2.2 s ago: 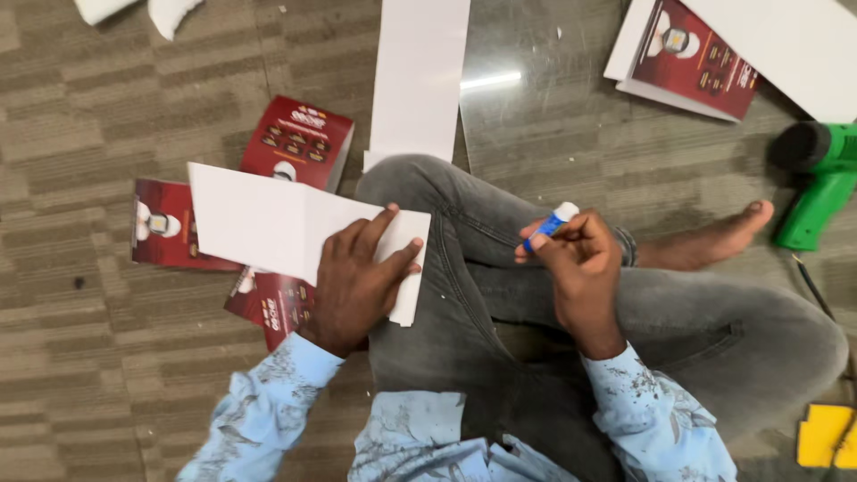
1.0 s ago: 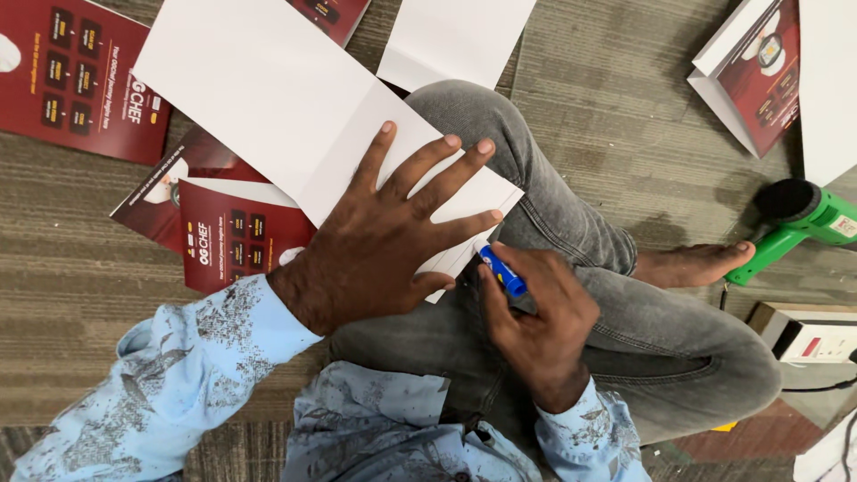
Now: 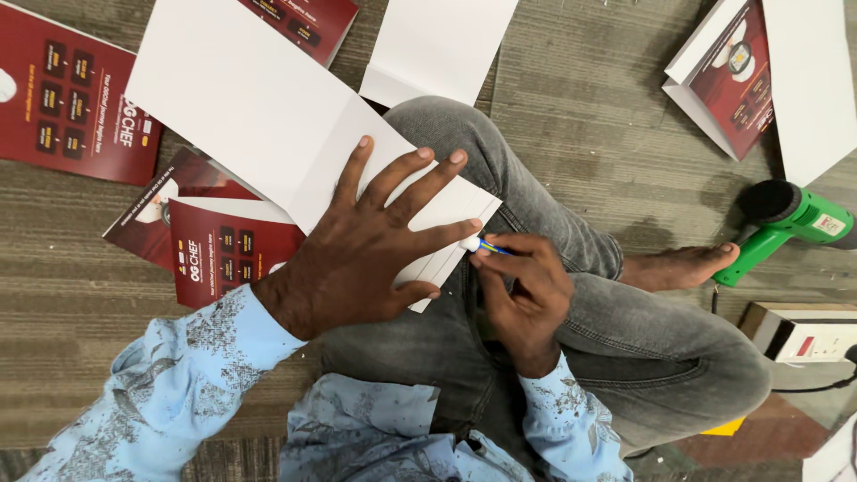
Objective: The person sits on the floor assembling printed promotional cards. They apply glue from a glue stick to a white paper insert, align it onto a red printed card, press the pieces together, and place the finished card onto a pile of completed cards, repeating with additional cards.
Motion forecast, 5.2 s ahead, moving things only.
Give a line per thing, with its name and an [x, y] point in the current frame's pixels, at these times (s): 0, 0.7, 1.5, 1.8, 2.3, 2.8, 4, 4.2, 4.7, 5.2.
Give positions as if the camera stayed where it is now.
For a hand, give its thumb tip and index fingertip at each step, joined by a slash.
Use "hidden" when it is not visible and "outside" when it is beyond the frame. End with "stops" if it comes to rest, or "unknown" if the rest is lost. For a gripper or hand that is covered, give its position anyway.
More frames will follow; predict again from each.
blue glue stick: [487, 248] [478, 265] [537, 261] [503, 260] [507, 266] [477, 284] [485, 264] [491, 255] [493, 247] [498, 237]
left hand: [437, 303]/[476, 230] [427, 305]/[469, 232] [430, 303]/[476, 223] [429, 302]/[474, 223] [433, 302]/[490, 229] [428, 294]/[472, 220] [420, 297]/[473, 218] [422, 296]/[471, 201] [425, 297]/[472, 199] [423, 293]/[468, 194]
right hand: [479, 257]/[486, 253] [470, 274]/[462, 263] [524, 263]/[538, 246] [484, 262]/[499, 239] [494, 272]/[511, 244] [467, 281]/[480, 259] [472, 267]/[482, 247] [479, 256]/[489, 236] [487, 239]/[500, 223] [490, 229]/[504, 210]

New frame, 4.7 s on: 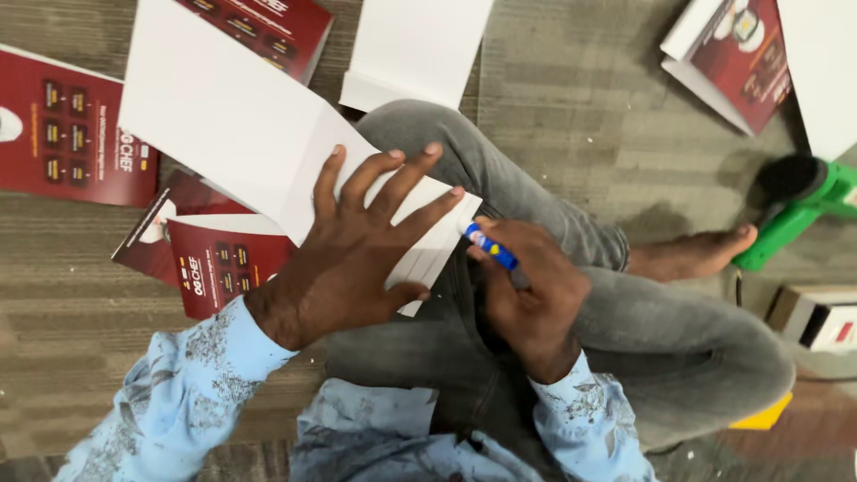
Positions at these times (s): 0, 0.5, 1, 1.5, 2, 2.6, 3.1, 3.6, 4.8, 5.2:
blue glue stick: [490, 245] [493, 234] [471, 263] [472, 276] [440, 318] [440, 312] [444, 313] [434, 333] [592, 153] outside
red printed folding card with white back: [300, 158] [293, 153] [288, 156] [288, 164] [286, 167] [284, 165] [291, 171] [292, 163] [285, 173] [245, 204]
left hand: [425, 301]/[463, 197] [423, 296]/[458, 191] [420, 294]/[453, 193] [424, 310]/[457, 192] [402, 295]/[452, 194] [407, 287]/[454, 189] [409, 291]/[456, 193] [397, 296]/[453, 197] [402, 297]/[447, 193] [409, 296]/[426, 258]
right hand: [484, 237]/[495, 219] [485, 227]/[496, 205] [461, 255]/[469, 236] [456, 287]/[461, 271] [435, 319]/[431, 305] [430, 319]/[428, 301] [433, 318]/[434, 306] [441, 317]/[436, 302] [595, 161]/[604, 136] outside

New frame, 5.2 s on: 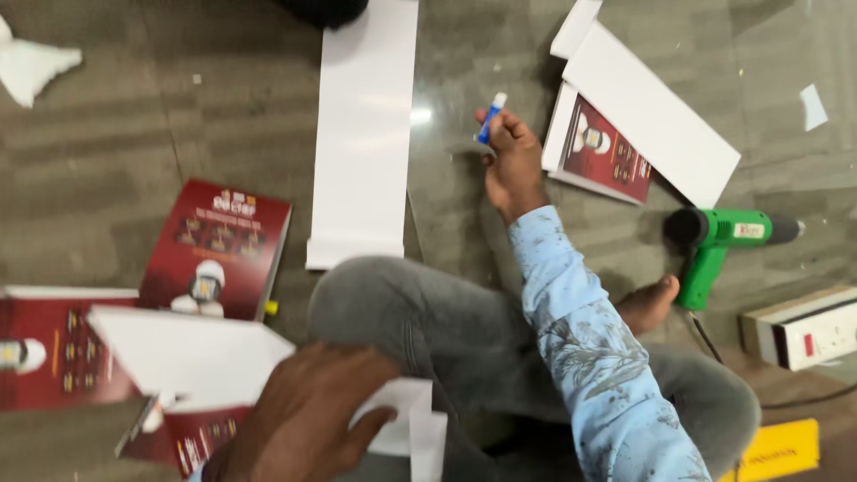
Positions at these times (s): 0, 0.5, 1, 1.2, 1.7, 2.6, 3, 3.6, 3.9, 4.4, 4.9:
blue glue stick: [491, 119] [480, 120] [475, 124] stops
red printed folding card with white back: [241, 368] [259, 337] [343, 322] [396, 363] [392, 416] [409, 388] [414, 402] [423, 394] [423, 390] stops
left hand: [388, 415]/[396, 377] [210, 305]/[210, 259] [116, 37]/outside [275, 196]/[248, 169] [344, 331]/[316, 314] [382, 388]/[344, 341] [357, 385]/[358, 362] [331, 383]/[361, 363] [329, 387]/[359, 364] stops
right hand: [491, 90]/[490, 82] [469, 115]/[519, 68] outside [495, 436]/[534, 418] outside/[465, 480] [447, 377]/[504, 288] [462, 375]/[499, 297] [469, 366]/[516, 291] stops

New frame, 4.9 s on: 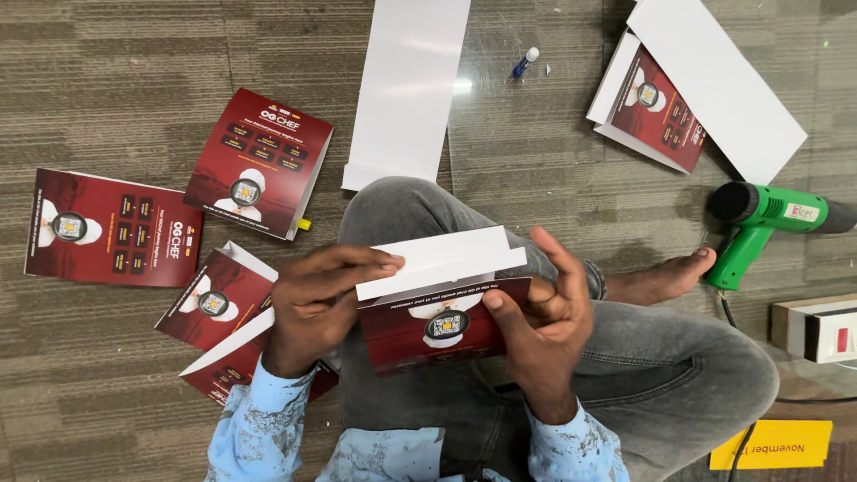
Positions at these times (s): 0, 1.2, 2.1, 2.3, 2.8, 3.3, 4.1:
red printed folding card with white back: [445, 303] [452, 306] [452, 304] [451, 304] [454, 301] [454, 306] [469, 289]
left hand: [348, 294]/[388, 270] [377, 289]/[401, 268] [403, 294]/[408, 273] [404, 297]/[406, 274] [400, 295]/[407, 280] [400, 300]/[404, 283] [466, 297]/[440, 246]
right hand: [491, 292]/[542, 231] [498, 284]/[517, 254] [503, 288]/[521, 266] [503, 292]/[520, 268] [500, 298]/[522, 271] [504, 297]/[520, 273] [520, 298]/[544, 278]

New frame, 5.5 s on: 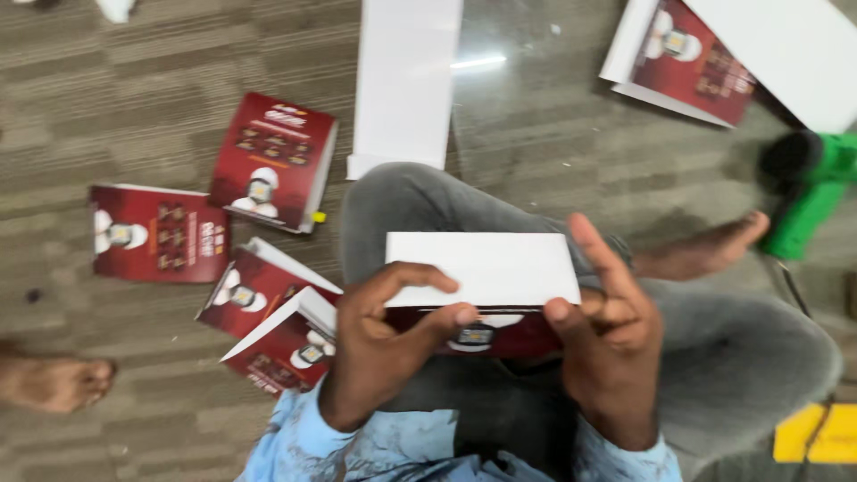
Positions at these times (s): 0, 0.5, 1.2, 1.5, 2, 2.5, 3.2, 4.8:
red printed folding card with white back: [479, 292] [494, 298] [495, 290] [498, 291] [548, 300] [584, 314] [578, 301] [226, 295]
left hand: [468, 312]/[453, 283] [427, 303]/[437, 284] [427, 304]/[436, 287] [432, 312]/[438, 289] [541, 337]/[519, 288] [558, 360]/[540, 302] [538, 331]/[543, 267] [268, 277]/[210, 226]
right hand: [546, 300]/[579, 226] [561, 287]/[582, 219] [565, 286]/[565, 248] [568, 294]/[560, 274] [599, 339]/[610, 318] [585, 364]/[634, 327] [633, 342]/[648, 329] [623, 200]/[666, 184]

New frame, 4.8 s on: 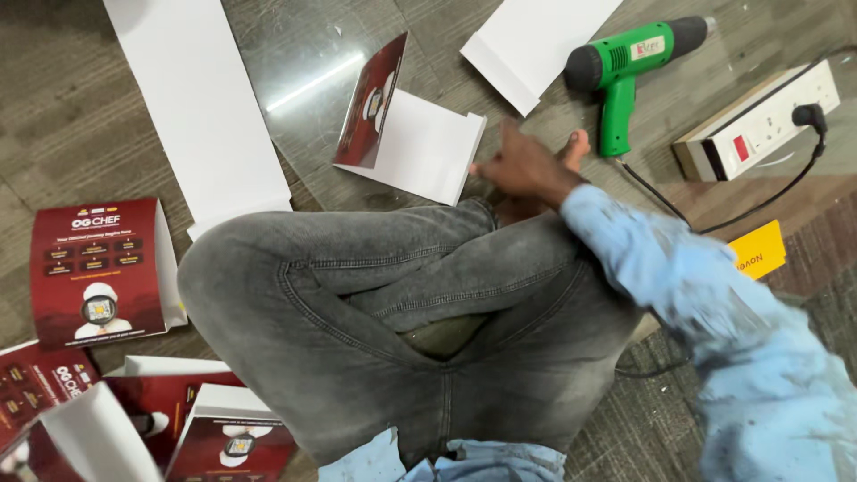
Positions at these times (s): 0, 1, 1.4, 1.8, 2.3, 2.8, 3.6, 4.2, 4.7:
red printed folding card with white back: [87, 436] outside stops
red printed folding card with white back: [404, 134] [241, 359] [246, 375] [251, 364] [256, 363] [258, 358] [249, 363] [259, 354] [266, 345]
left hand: [142, 390]/[43, 370] [292, 398]/[256, 311] [328, 344]/[291, 297] [330, 354]/[265, 300] [316, 351]/[286, 298] [337, 345]/[278, 291] [354, 356]/[262, 279] [358, 351]/[253, 268] [357, 344]/[256, 266]
right hand: [464, 160]/[495, 130] [303, 292]/[307, 266] [317, 311]/[320, 303] [310, 332]/[278, 300] [357, 358]/[317, 333] [381, 323]/[391, 323] [373, 237]/[387, 216] [399, 230]/[378, 207] [405, 173]/[392, 171]

